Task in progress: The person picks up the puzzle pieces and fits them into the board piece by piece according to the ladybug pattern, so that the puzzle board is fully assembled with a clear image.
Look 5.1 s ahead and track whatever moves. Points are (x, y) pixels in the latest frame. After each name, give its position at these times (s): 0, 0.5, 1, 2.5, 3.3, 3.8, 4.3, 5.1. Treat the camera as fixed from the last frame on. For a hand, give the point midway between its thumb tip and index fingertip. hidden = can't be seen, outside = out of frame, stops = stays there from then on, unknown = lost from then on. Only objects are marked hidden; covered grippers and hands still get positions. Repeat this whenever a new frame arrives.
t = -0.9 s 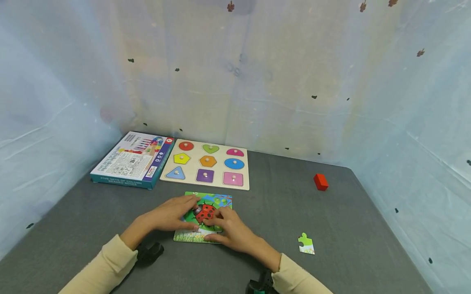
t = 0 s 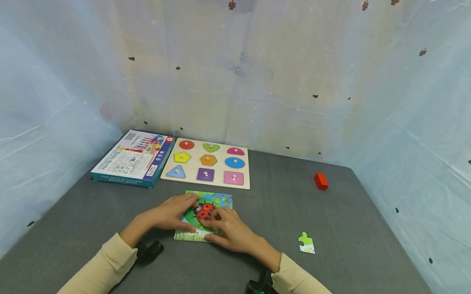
right hand: (199, 232) (203, 231) (204, 232) (198, 232) (199, 229) (200, 230) (200, 228) (277, 221)

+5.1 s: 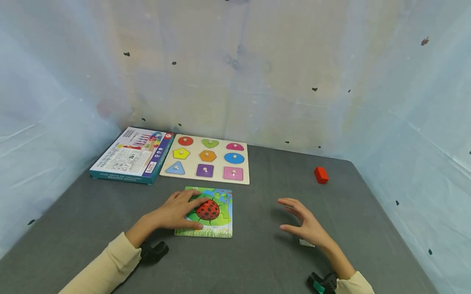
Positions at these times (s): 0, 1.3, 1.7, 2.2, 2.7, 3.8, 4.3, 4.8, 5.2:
green and white jigsaw corner piece: (306, 242) (305, 234) (280, 223) (234, 221) (223, 223) stops
right hand: (277, 215) (300, 235) (275, 223) (232, 222) (220, 225) (219, 226) (219, 226) (218, 224) (217, 222)

